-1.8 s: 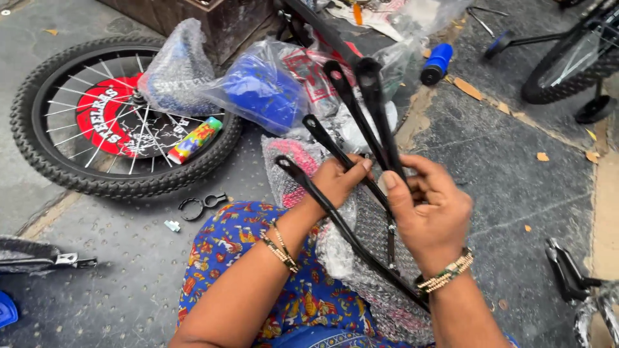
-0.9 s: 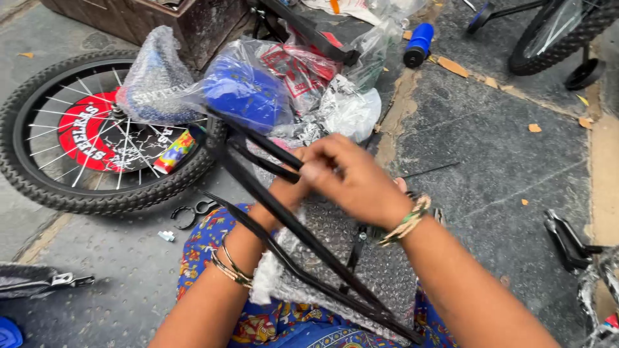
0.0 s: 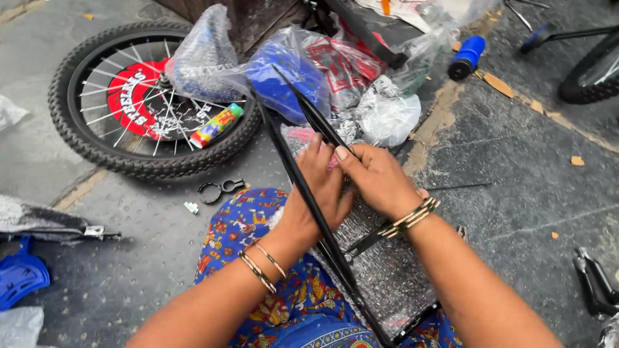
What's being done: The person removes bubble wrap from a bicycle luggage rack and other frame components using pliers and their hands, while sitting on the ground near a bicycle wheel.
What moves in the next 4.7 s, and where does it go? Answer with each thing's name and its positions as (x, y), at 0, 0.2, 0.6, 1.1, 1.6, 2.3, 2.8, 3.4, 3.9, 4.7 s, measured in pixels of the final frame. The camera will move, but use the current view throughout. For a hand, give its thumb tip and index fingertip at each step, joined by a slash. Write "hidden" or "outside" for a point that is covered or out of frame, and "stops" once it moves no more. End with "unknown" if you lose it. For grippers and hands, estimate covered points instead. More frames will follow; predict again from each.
black bicycle luggage rack with bubble-wrapped pad: (368, 246) (371, 245) (377, 244) (375, 228) (363, 223) (372, 239) (364, 243) (354, 239) (353, 240) (361, 236)
left hand: (354, 194)/(348, 163) (361, 192)/(354, 156) (377, 175)/(376, 148) (370, 155)/(362, 155) (359, 151)/(349, 154) (342, 207)/(350, 191) (362, 173)/(354, 151) (366, 158)/(356, 160) (373, 149)/(373, 149) (460, 308)/(470, 269)
right hand: (339, 155)/(347, 175) (343, 152)/(351, 165) (354, 153)/(356, 158) (389, 164)/(387, 170) (465, 236)/(447, 238) (301, 167)/(328, 137) (334, 160)/(336, 178) (394, 299)/(398, 300) (400, 279)/(377, 250) (463, 236)/(457, 227)

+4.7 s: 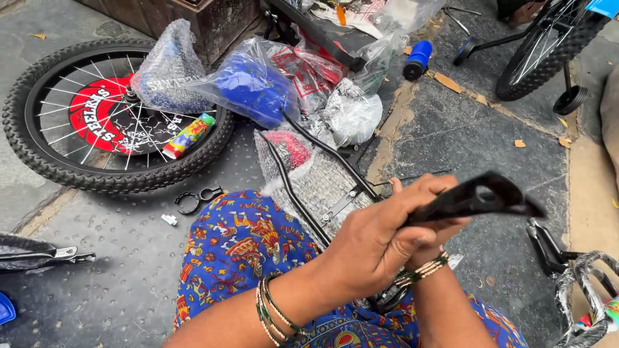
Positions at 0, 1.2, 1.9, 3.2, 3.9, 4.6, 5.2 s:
black bicycle luggage rack with bubble-wrapped pad: (339, 203) (368, 209) (386, 184) (350, 172) (366, 194) (407, 237) (395, 227)
pink-handled pliers: hidden hidden hidden (471, 259) (453, 228) (434, 273) (431, 269)
left hand: (428, 236)/(433, 206) (375, 166)/(372, 124) (347, 203)/(336, 189) (307, 157)/(306, 155) (341, 137)/(346, 153) (446, 175)/(420, 186) (353, 261)/(360, 302)
right hand: (426, 192)/(421, 188) (519, 148)/(474, 160) outside/(581, 187) (472, 289)/(470, 277) (440, 253)/(439, 250) (430, 269)/(425, 256) (431, 257)/(425, 270)

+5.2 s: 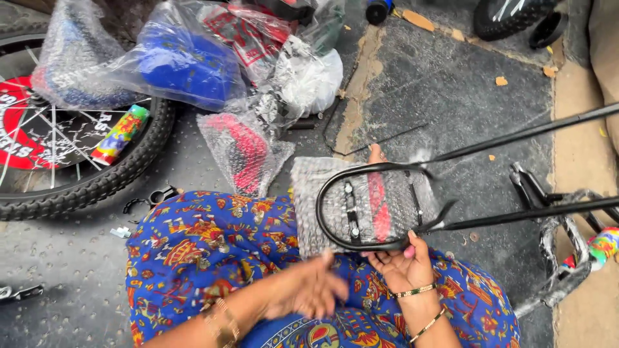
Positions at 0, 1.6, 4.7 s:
black bicycle luggage rack with bubble-wrapped pad: (372, 205) (362, 170) (351, 166)
pink-handled pliers: (409, 250) (464, 258) (402, 313)
left hand: (326, 252)/(338, 291) (345, 201)/(343, 182) (336, 190)/(333, 169)
right hand: (411, 233)/(406, 247) (548, 337)/(540, 311) outside/(389, 346)

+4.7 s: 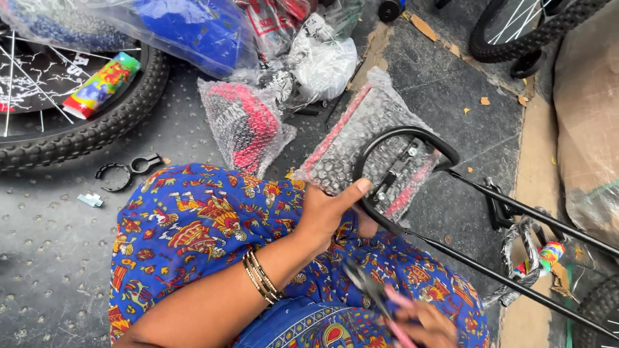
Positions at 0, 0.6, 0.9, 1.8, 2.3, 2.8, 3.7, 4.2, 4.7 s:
black bicycle luggage rack with bubble-wrapped pad: (382, 159) (381, 147) (381, 146) (384, 147) (383, 148) (384, 145) (380, 152) stops
pink-handled pliers: (385, 302) (335, 247) stops
right hand: outside/(374, 333) (377, 204)/(378, 190) (384, 208)/(382, 188) (376, 203)/(383, 193) (378, 203)/(383, 188) (374, 200)/(384, 190) (406, 158)/(412, 149) (404, 156)/(420, 158) (407, 156)/(419, 155)

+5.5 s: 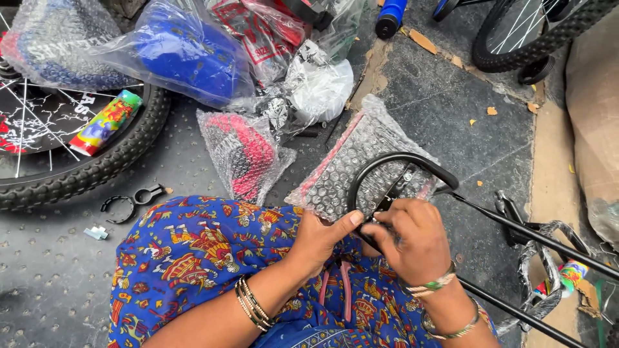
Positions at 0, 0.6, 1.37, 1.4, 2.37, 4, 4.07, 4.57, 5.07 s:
pink-handled pliers: (337, 273) (337, 273) (337, 273) (337, 273) (337, 273) hidden hidden hidden (458, 267)
left hand: (359, 215)/(355, 188) (359, 211)/(354, 186) (357, 207)/(355, 193) (357, 208)/(353, 192) (353, 194)/(345, 169) (357, 204)/(349, 170) (357, 204)/(349, 170) (369, 222)/(365, 188) (370, 219)/(363, 191)
right hand: (370, 229)/(381, 217) (387, 223)/(377, 212) (374, 220)/(378, 210) (373, 219)/(380, 210) (397, 250)/(397, 249) unknown

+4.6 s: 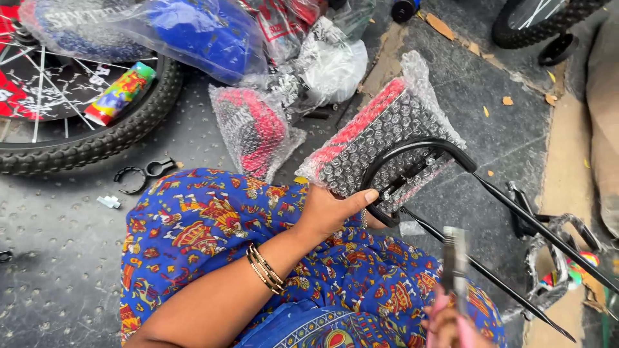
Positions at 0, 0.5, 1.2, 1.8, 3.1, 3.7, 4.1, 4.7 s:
pink-handled pliers: hidden (460, 240) (445, 245) (474, 238) (465, 249) (464, 232) (460, 234) (486, 242)
left hand: (373, 194)/(370, 162) (374, 192)/(368, 166) (378, 194)/(371, 165) (380, 194)/(374, 164) (384, 194)/(372, 162) (388, 197)/(373, 153) (390, 197)/(376, 157) (384, 187)/(371, 151)

